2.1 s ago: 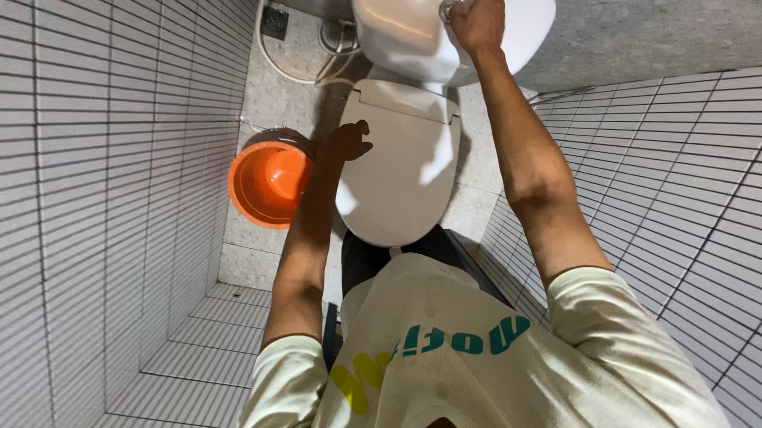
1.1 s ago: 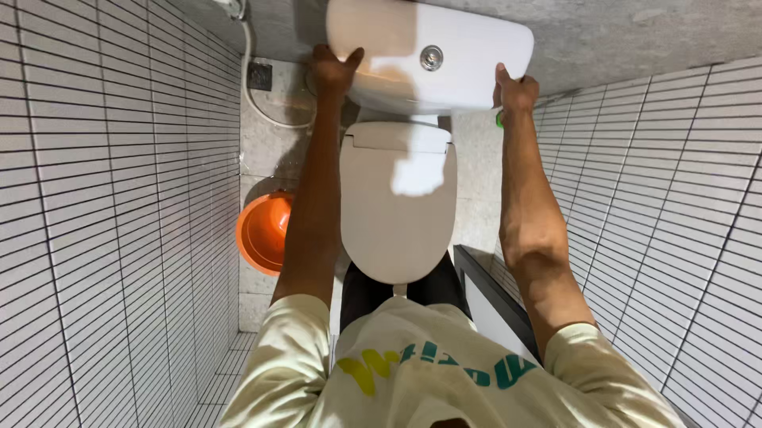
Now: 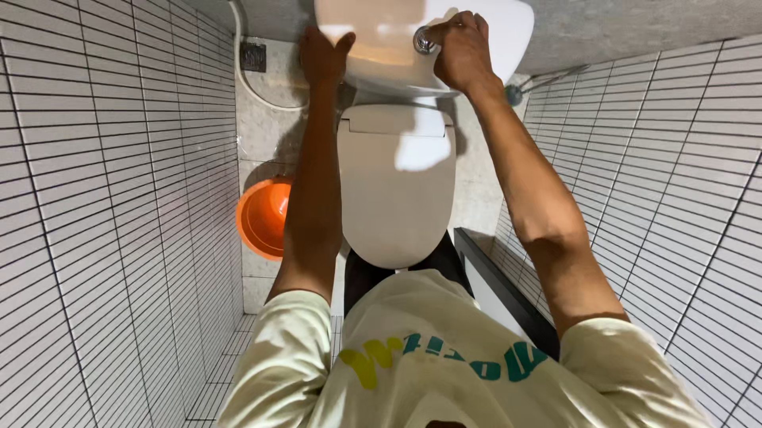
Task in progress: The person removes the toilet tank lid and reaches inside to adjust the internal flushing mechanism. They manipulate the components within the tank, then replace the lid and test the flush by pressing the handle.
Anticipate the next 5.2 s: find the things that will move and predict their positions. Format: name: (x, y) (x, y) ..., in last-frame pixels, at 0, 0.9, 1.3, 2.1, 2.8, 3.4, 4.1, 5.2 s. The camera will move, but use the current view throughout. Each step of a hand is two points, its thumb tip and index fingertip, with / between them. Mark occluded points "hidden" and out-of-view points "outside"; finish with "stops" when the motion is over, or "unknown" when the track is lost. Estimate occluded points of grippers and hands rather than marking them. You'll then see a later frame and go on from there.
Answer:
white toilet seat cover: (396, 185) (396, 185) (396, 185) (396, 185) (401, 171) (408, 171) (476, 175) (503, 273)
white toilet seat ring: hidden hidden hidden hidden hidden (393, 220) (404, 218) (468, 303)
left hand: (356, 35)/(313, 25) (347, 30)/(308, 24) (344, 32)/(305, 25) (344, 27)/(303, 17) (351, 181)/(329, 173) (355, 116)/(343, 110) (365, 261)/(340, 259) (462, 236)/(470, 228)
right hand: (454, 57)/(426, 42) (442, 56)/(417, 35) (441, 53)/(429, 28) (444, 54)/(433, 29) (451, 182)/(465, 185) (461, 144)/(474, 126) (529, 198)/(566, 185) (505, 242)/(496, 227)

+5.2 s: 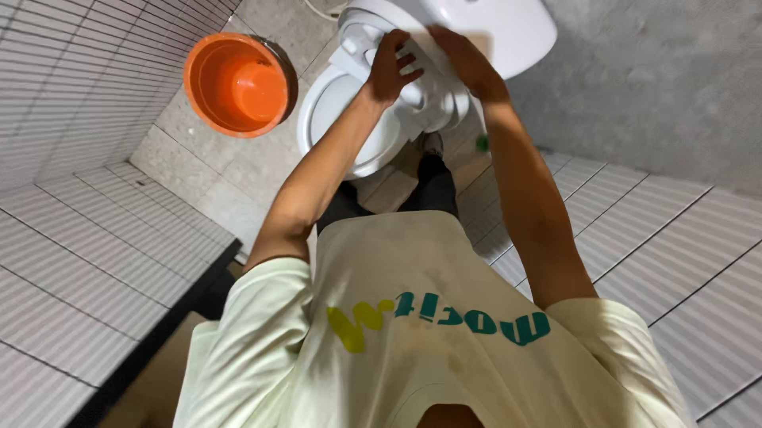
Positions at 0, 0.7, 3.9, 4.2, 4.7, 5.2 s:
white toilet seat cover: (436, 50) (428, 80) (429, 58) stops
white toilet seat ring: (402, 69) (396, 92) (395, 85) (382, 82) (381, 43) (383, 45)
left hand: (398, 36)/(406, 38) (415, 43)/(402, 43) (368, 117)/(361, 116) (384, 104)/(375, 102) (407, 23)/outside (408, 26)/outside
right hand: (439, 39)/(432, 26) (459, 36)/(448, 23) (456, 17)/(465, 1) (445, 16)/outside (444, 29)/(448, 7) (436, 15)/(448, 3)

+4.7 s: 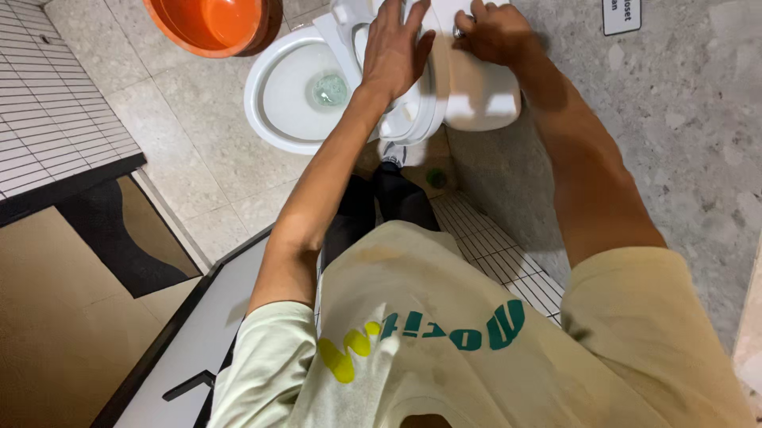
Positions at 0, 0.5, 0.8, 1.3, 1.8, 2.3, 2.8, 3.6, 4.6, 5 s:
white toilet seat cover: (437, 76) (437, 76) (437, 76) (437, 76) (433, 83) (395, 70) (396, 69) (398, 72) (395, 71) (392, 76)
white toilet seat ring: (399, 69) (398, 71) (398, 70) (399, 75) (397, 81) (377, 79) stops
left hand: (426, 39)/(423, 3) (426, 42)/(427, 2) (428, 34)/outside (428, 30)/outside (436, 27)/(422, 12) (462, 62)/(439, 28) (464, 61)/(444, 26) (469, 61)/(446, 28) (463, 65)/(441, 31) (467, 68)/(445, 33)
right hand: (455, 45)/(467, 23) (450, 21)/(466, 12) (475, 4)/outside (473, 34)/(459, 22) (476, 42)/(463, 21) (469, 33)/(473, 15) (473, 30)/(472, 25) (494, 17)/(496, 10) (478, 38)/(483, 22) (477, 40)/(484, 20)

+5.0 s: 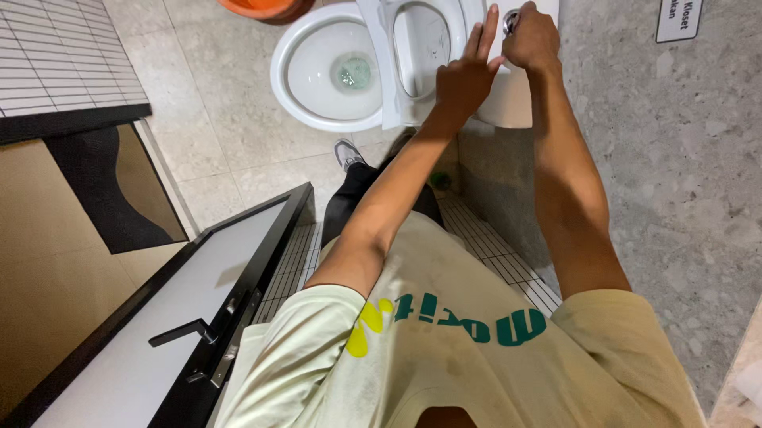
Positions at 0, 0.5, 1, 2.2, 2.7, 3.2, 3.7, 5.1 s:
white toilet seat cover: (433, 50) (436, 48) (440, 46) (438, 42) (435, 45) (440, 43) (441, 38) (445, 31)
white toilet seat ring: (419, 52) (423, 51) (427, 49) (424, 46) (422, 46) (428, 47) (428, 41) (431, 33)
right hand: (516, 36)/(525, 18) (516, 28)/(521, 18) (521, 34)/(526, 20) (524, 31)/(525, 23) (543, 21)/(537, 10) (545, 28)/(547, 15) (536, 33)/(539, 15) (516, 1)/(533, 7)

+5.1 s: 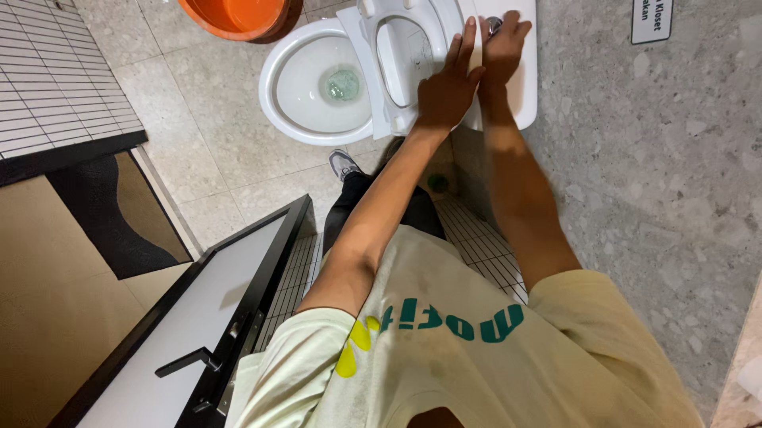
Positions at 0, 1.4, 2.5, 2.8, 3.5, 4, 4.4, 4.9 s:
white toilet seat cover: (419, 55) (489, 49) (492, 80) stops
white toilet seat ring: (405, 59) (454, 67) (461, 83) (455, 89) stops
left hand: (481, 70)/(469, 29) (502, 85)/(498, 29) (493, 67)/(491, 19) (491, 70)/(497, 17) stops
right hand: (486, 20)/(503, 24) (506, 73)/(508, 44) (523, 62)/(509, 39) (520, 57)/(518, 45) (510, 61)/(513, 39) (514, 59)/(513, 45) stops

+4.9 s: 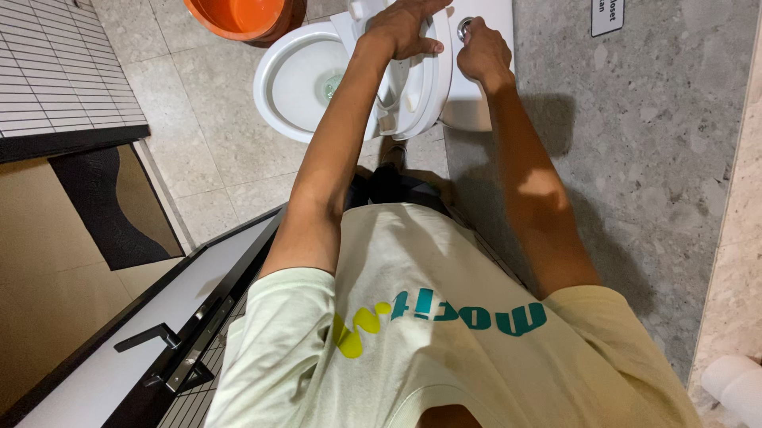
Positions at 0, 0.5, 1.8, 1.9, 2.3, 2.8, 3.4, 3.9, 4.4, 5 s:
white toilet seat cover: (438, 69) (438, 72) (440, 70) (435, 73) (422, 76) (400, 77) (370, 74) (357, 77) (360, 82) (364, 69)
white toilet seat ring: (405, 71) (405, 72) (408, 71) (404, 73) (396, 78) (385, 82) (353, 80) (336, 79) (332, 70) (306, 61)
left hand: (440, 55)/(445, 0) (440, 56)/outside (436, 56)/(443, 6) (436, 56)/(442, 6) (421, 51)/(423, 11) (396, 56)/(397, 19) (373, 55)/(368, 30) (363, 55)/(358, 29) (370, 64)/(363, 37) (377, 60)/(370, 38)
right hand: (471, 46)/(473, 37) (471, 45)/(473, 37) (474, 51)/(473, 40) (476, 48)/(474, 36) (480, 34)/(492, 23) (469, 34)/(481, 31) (462, 15)/(485, 17) (454, 30)/(477, 29) (444, 35)/(450, 46) (439, 27)/(455, 26)

